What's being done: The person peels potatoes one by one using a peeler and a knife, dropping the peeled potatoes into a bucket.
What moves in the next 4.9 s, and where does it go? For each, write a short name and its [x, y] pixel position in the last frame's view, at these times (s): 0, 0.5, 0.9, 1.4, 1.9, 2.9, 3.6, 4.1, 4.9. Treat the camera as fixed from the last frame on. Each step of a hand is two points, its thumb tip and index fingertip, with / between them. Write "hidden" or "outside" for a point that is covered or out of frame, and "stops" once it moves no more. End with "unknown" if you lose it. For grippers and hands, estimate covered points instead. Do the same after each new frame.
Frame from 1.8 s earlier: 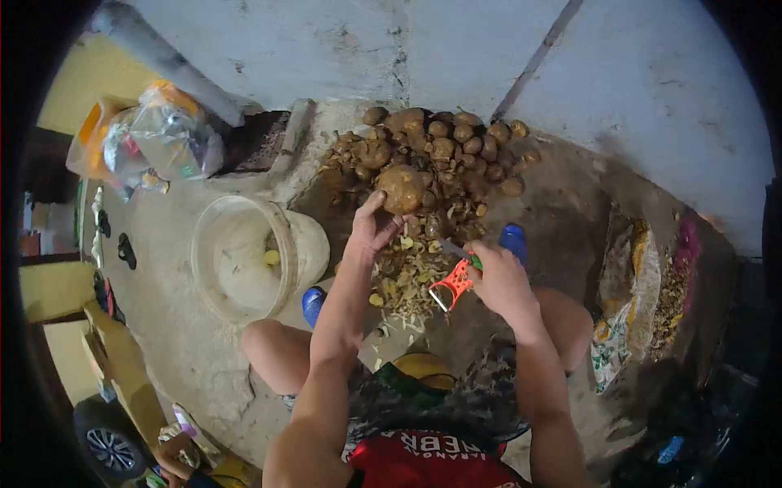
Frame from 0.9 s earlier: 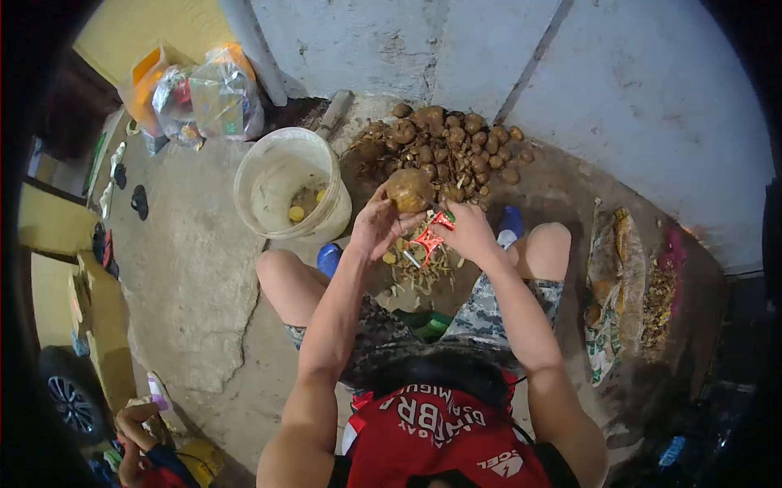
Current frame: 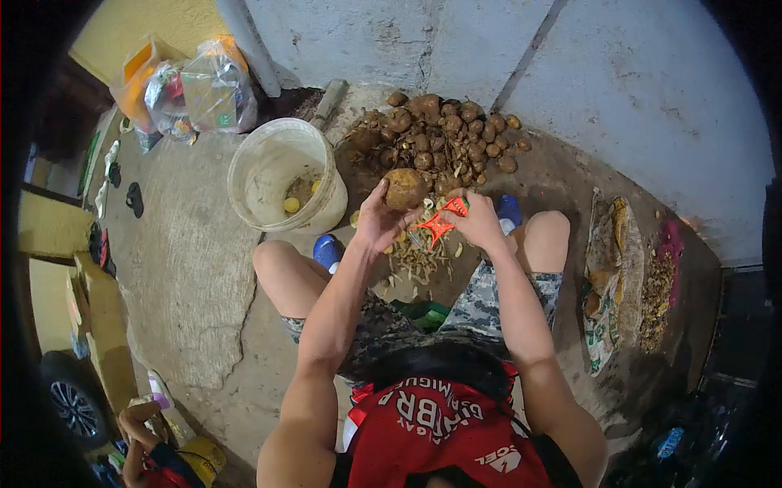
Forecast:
large potato: [404, 189] [409, 187] [405, 194] [414, 202] [416, 199] [419, 213] [407, 192] [407, 189] [412, 195]
orange Y-shaped peeler: [441, 221] [441, 222] [465, 198] [461, 191] [465, 187] [485, 180] [426, 223] [427, 223] [442, 216]
green-handled knife: [459, 201] [459, 202] [492, 187] [490, 184] [496, 180] [513, 170] [425, 204] [428, 200] [449, 193]
left hand: [379, 179]/[404, 176] [382, 178]/[408, 178] [409, 199]/[403, 177] [424, 219]/[409, 183] [420, 212]/[414, 182] [419, 231]/[419, 191] [416, 205]/[392, 176] [419, 201]/[397, 173] [419, 207]/[397, 178]
right hand: [443, 214]/[451, 198] [444, 217]/[453, 199] [464, 202]/[481, 183] [454, 196]/[471, 179] [461, 189]/[474, 174] [475, 183]/[492, 166] [439, 216]/[438, 199] [443, 218]/[444, 207] [451, 211]/[454, 201]

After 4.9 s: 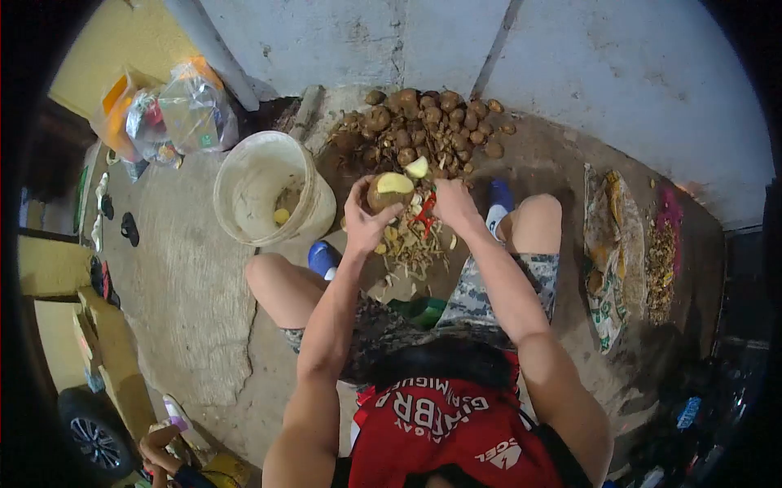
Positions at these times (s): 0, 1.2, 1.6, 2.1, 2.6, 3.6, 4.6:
orange Y-shaped peeler: [426, 211] [429, 174] [427, 173] [433, 170] [436, 168] [431, 175] [427, 179]
green-handled knife: [431, 187] [458, 155] [459, 154] [461, 152] [473, 148] [468, 152] [460, 154]
left hand: [400, 205]/[375, 179] [396, 211]/[386, 183] [389, 207]/[387, 181] [399, 216]/[394, 184] [396, 207]/[388, 178] [397, 218]/[396, 184] [403, 220]/[394, 183]
right hand: [435, 204]/[437, 194] [425, 177]/[437, 155] [423, 178]/[435, 157] [426, 175]/[439, 154] [439, 171]/[443, 149] [431, 177]/[441, 155] [430, 182]/[440, 157]

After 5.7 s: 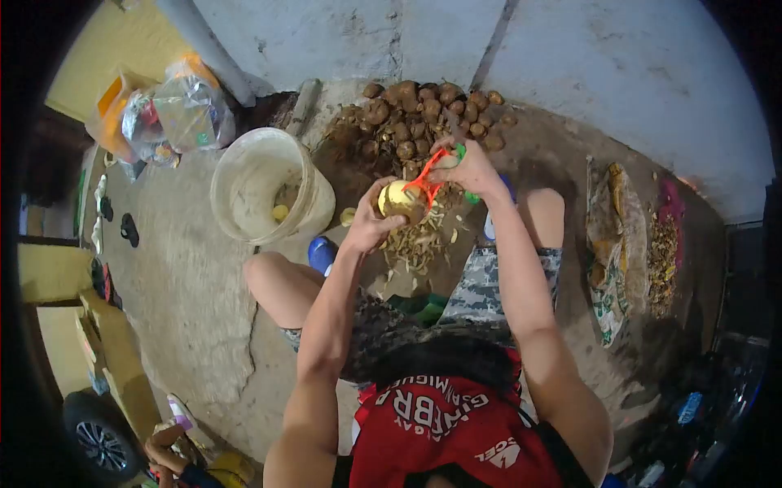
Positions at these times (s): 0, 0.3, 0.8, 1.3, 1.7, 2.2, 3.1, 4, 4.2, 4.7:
large potato: [401, 203] [398, 204] [392, 202] [392, 197] [391, 198] [392, 196] [391, 193] [376, 183] [384, 187] [386, 189]
orange Y-shaped peeler: [428, 174] [443, 163] [437, 164] [434, 168] [437, 164] [431, 168] [432, 170] [407, 207] [408, 218] [414, 223]
green-handled knife: [461, 149] [478, 142] [474, 144] [470, 144] [474, 142] [469, 144] [469, 145] [406, 194] [417, 184] [423, 186]
left hand: [408, 220]/[398, 182] [398, 225]/[401, 183] [386, 222]/[393, 181] [397, 216]/[391, 176] [394, 222]/[395, 178] [399, 217]/[394, 178] [398, 212]/[390, 173] [387, 198]/[367, 169] [390, 200]/[373, 170] [388, 209]/[376, 169]
right hand: [427, 179]/[436, 155] [442, 167]/[455, 147] [436, 171]/[444, 149] [436, 166]/[441, 147] [440, 163]/[445, 149] [435, 165]/[441, 147] [430, 164]/[440, 151] [419, 194]/[412, 177] [418, 204]/[421, 184] [414, 225]/[425, 189]

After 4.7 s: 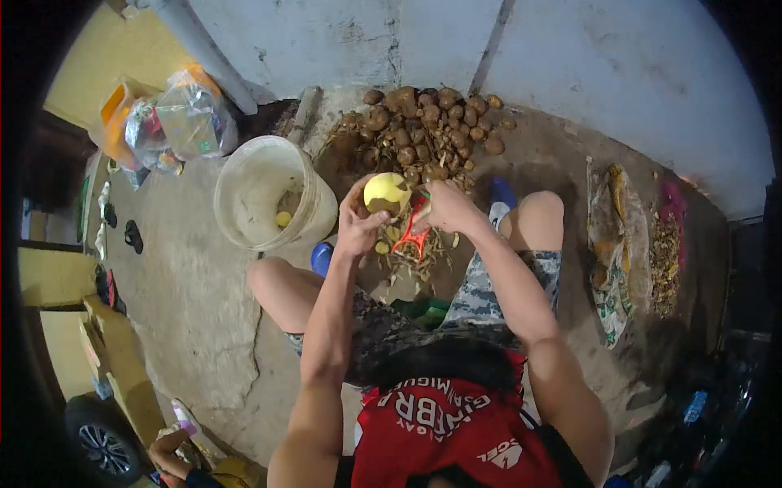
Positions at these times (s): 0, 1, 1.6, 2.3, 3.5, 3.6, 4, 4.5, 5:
large potato: [386, 195] [390, 198] [396, 204] [398, 208] [388, 198] [388, 199] [397, 215] stops
orange Y-shaped peeler: [414, 228] [423, 184] [431, 171] [445, 164] [419, 179] [418, 180] [432, 169] stops
green-handled knife: [423, 192] [460, 159] [463, 151] [479, 149] [458, 156] [457, 157] [463, 147] stops
left hand: [389, 214]/[376, 175] [399, 221]/[382, 178] [403, 226]/[388, 184] [399, 231]/[391, 185] [400, 215]/[387, 178] [401, 217]/[387, 180] [405, 236]/[398, 195] [406, 241]/[403, 199] [402, 239]/[395, 198]
right hand: [415, 229]/[425, 194] [423, 184]/[434, 159] [431, 177]/[440, 156] [444, 169]/[456, 149] [418, 181]/[428, 154] [418, 181]/[427, 156] [431, 177]/[437, 154] [434, 176]/[443, 155] [435, 174]/[447, 152]

